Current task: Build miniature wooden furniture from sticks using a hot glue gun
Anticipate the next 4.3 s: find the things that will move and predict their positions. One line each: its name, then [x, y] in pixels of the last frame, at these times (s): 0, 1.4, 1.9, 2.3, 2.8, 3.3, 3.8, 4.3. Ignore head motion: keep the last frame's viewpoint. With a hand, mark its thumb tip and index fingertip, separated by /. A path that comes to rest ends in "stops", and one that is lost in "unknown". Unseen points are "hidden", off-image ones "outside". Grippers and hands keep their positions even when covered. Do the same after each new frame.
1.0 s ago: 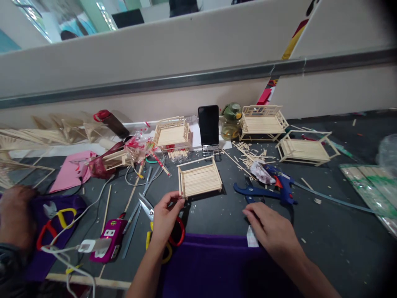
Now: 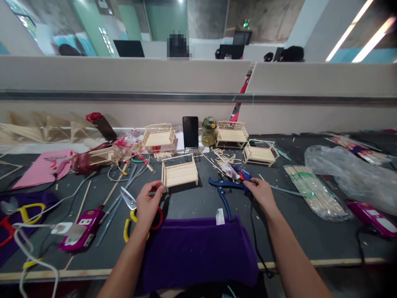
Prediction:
blue hot glue gun: [244, 175] [267, 173] [203, 177] [190, 184] [188, 187] stops
left hand: [162, 187]/[161, 184] [211, 190]/[213, 188] [163, 187]/[161, 183] stops
right hand: [245, 181]/[247, 181] [266, 179]/[264, 177] [201, 189]/[205, 178] [189, 193]/[192, 183] [187, 194]/[189, 185] [186, 195]/[188, 188] stops

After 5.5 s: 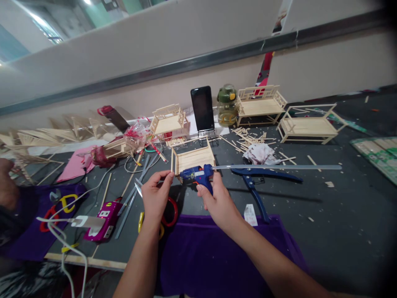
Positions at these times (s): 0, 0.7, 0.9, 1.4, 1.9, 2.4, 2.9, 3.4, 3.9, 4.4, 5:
blue hot glue gun: [200, 176] [200, 177] [199, 177] [276, 157] [304, 161] [275, 158] [282, 166] stops
left hand: [172, 175]/[173, 172] [173, 174]/[173, 173] [172, 174]/[173, 173] [169, 176]/[169, 172] [164, 177]/[166, 172] [159, 173]/[162, 169] [158, 154]/[162, 158] [164, 156]/[171, 159] [170, 161]/[174, 162] [174, 161]/[176, 167] [175, 160]/[177, 170]
right hand: [201, 186]/[202, 178] [200, 186]/[203, 178] [200, 188]/[201, 178] [274, 169]/[273, 166] [309, 166]/[304, 176] [283, 162]/[285, 174] [225, 146]/[225, 149] [217, 155]/[221, 151] [216, 160]/[218, 155] stops

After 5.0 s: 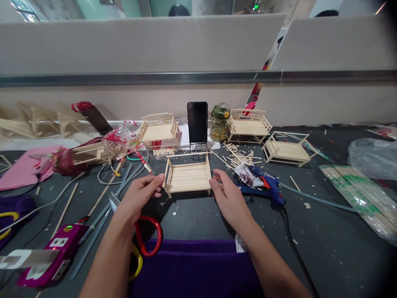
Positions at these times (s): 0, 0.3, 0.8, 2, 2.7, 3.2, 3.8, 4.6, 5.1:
miniature stick bench with single back rail: [189, 176] [189, 177] [189, 176] [189, 170] [191, 167] [187, 171] [189, 181] stops
left hand: [166, 177]/[166, 186] [167, 176]/[167, 186] [167, 177]/[167, 185] [163, 174]/[169, 165] [160, 189]/[159, 161] [158, 178]/[162, 161] [160, 178]/[165, 175] [164, 180]/[166, 178] [165, 180]/[166, 176]
right hand: [212, 179]/[212, 172] [212, 179]/[212, 172] [212, 180]/[212, 171] [215, 176]/[216, 165] [218, 184]/[225, 157] [219, 177]/[218, 161] [219, 175]/[214, 174] [224, 174]/[220, 171] [224, 173]/[219, 171]

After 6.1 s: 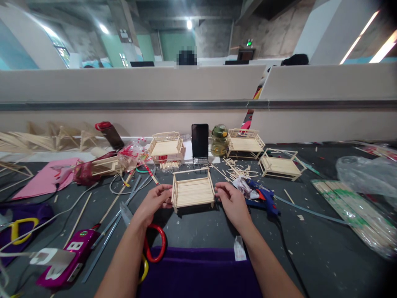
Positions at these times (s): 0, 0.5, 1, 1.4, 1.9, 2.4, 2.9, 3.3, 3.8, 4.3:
scissors with red and yellow handles: [144, 235] [144, 235] [144, 235] [144, 235] [133, 238] [194, 223] [198, 212] [197, 206] stops
left hand: [176, 191]/[174, 189] [172, 188]/[170, 190] [156, 181]/[158, 186] [151, 180]/[150, 174] [85, 194]/[91, 188] [102, 195]/[107, 190] [161, 168]/[166, 170] [170, 170]/[174, 173] stops
right hand: [218, 189]/[214, 186] [226, 183]/[224, 182] [237, 181]/[238, 178] [239, 220]/[235, 211] [133, 267]/[135, 243] [176, 274]/[186, 233] [195, 229]/[199, 210] [193, 214]/[193, 204] [193, 214]/[194, 204] [195, 215]/[196, 201]

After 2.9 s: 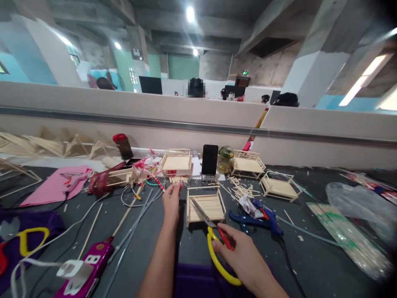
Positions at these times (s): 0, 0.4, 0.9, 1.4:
scissors with red and yellow handles: [212, 228] [210, 222] stops
right hand: [216, 244]/[215, 226] [213, 230]/[210, 220] stops

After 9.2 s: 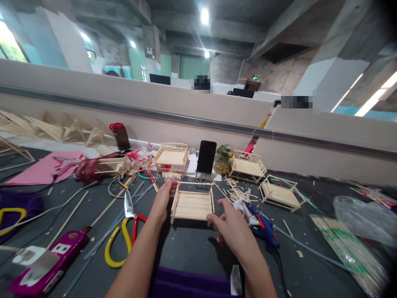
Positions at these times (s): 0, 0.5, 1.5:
miniature stick bench with single back rail: [192, 204] [189, 215] [191, 206]
left hand: [172, 178]/[178, 182] [178, 185]/[180, 199] [186, 202]/[187, 192]
right hand: [213, 213]/[215, 204] [213, 212]/[217, 196] [205, 207]/[204, 202]

